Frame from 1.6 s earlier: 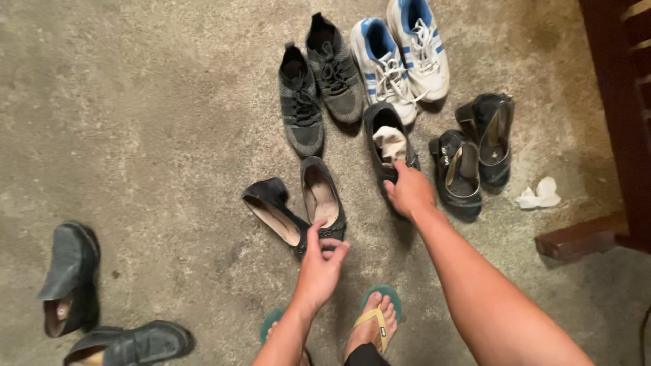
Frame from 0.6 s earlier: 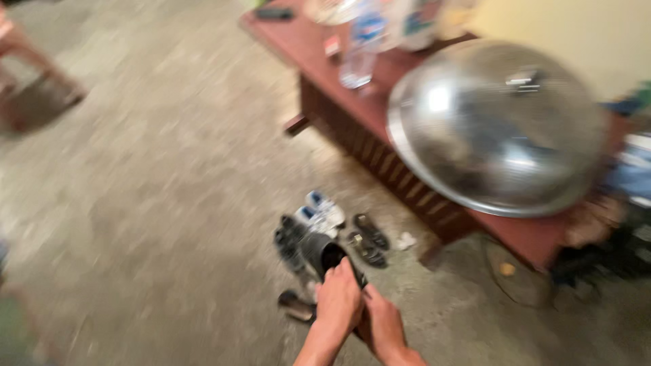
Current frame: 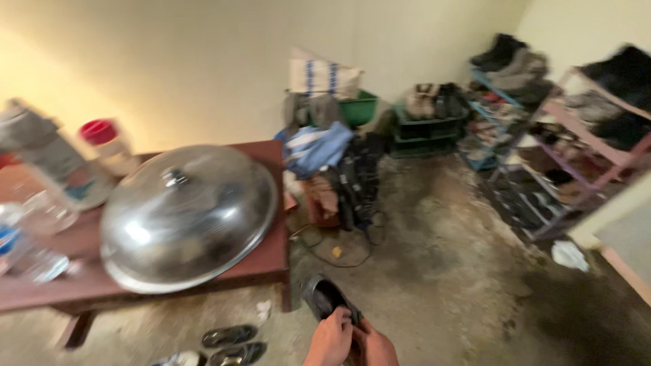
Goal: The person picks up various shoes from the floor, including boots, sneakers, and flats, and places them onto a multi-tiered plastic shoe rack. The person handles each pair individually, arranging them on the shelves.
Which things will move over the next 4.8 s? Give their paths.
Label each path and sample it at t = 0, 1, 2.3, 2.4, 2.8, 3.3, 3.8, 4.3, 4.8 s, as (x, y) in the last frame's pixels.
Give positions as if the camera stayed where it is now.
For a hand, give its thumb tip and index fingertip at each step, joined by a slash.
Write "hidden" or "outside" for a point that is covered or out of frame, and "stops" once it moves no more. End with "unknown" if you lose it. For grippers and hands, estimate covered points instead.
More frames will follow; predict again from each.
black leather loafer: (332, 305) (517, 189) (504, 111) (500, 113) (481, 127) (457, 127) (448, 128) (458, 108) hidden
left hand: (348, 322)/(347, 310) (508, 216)/(488, 194) (508, 117)/(490, 115) (503, 118)/(487, 118) (474, 132)/(465, 133) (452, 137)/(445, 137) (454, 140)/(448, 142) (461, 122)/(454, 123) (457, 102)/(449, 105)
right hand: (350, 340)/(347, 324) (518, 195)/(526, 191) (523, 122)/(520, 120) (518, 121)/(515, 121) (495, 134)/(496, 136) (465, 131)/(464, 130) (453, 131)/(454, 130) (468, 109)/(467, 111) (489, 82)/(484, 86)

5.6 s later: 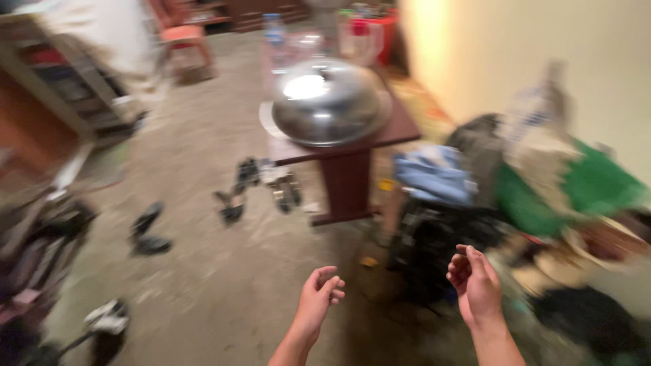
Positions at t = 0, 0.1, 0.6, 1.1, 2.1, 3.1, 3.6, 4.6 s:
left hand: (335, 277)/(336, 269) (287, 278)/(289, 270) (121, 274)/(123, 266) (80, 233)/(80, 230) (24, 162)/(29, 160) (69, 100)/(75, 102) (114, 76)/(121, 79) (211, 180)/(211, 179)
right hand: (473, 250)/(462, 249) (415, 237)/(406, 237) (230, 199)/(225, 202) (165, 159)/(161, 165) (116, 113)/(114, 117) (141, 72)/(140, 76) (164, 67)/(164, 69) (222, 177)/(227, 178)

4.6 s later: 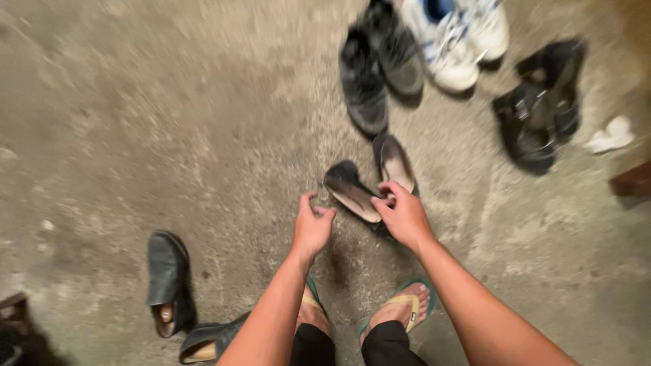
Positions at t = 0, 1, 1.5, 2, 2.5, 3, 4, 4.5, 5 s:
black low-heeled pump with beige lining: (357, 197) outside outside outside outside outside hidden hidden hidden
left hand: (334, 210)/(314, 193) outside/(306, 346) outside unknown
right hand: (375, 200)/(381, 188) outside unknown

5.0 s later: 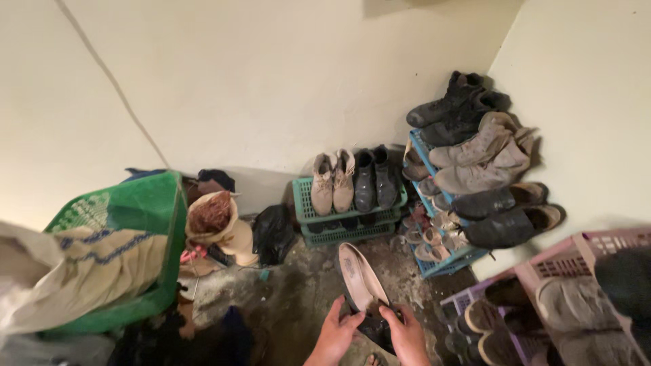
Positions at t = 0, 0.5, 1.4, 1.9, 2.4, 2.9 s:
black low-heeled pump with beige lining: (366, 295) (375, 286) (356, 294) (345, 270) (338, 252) (335, 250)
left hand: (360, 314)/(345, 296) (369, 302)/(354, 289) (349, 296)/(349, 295) (338, 294)/(334, 291) (336, 304)/(334, 303) (332, 270)/(327, 265)
right hand: (383, 307)/(384, 307) (391, 296)/(393, 299) (359, 305)/(360, 298) (349, 280)/(350, 273) (340, 252)/(346, 247) (350, 256)/(350, 258)

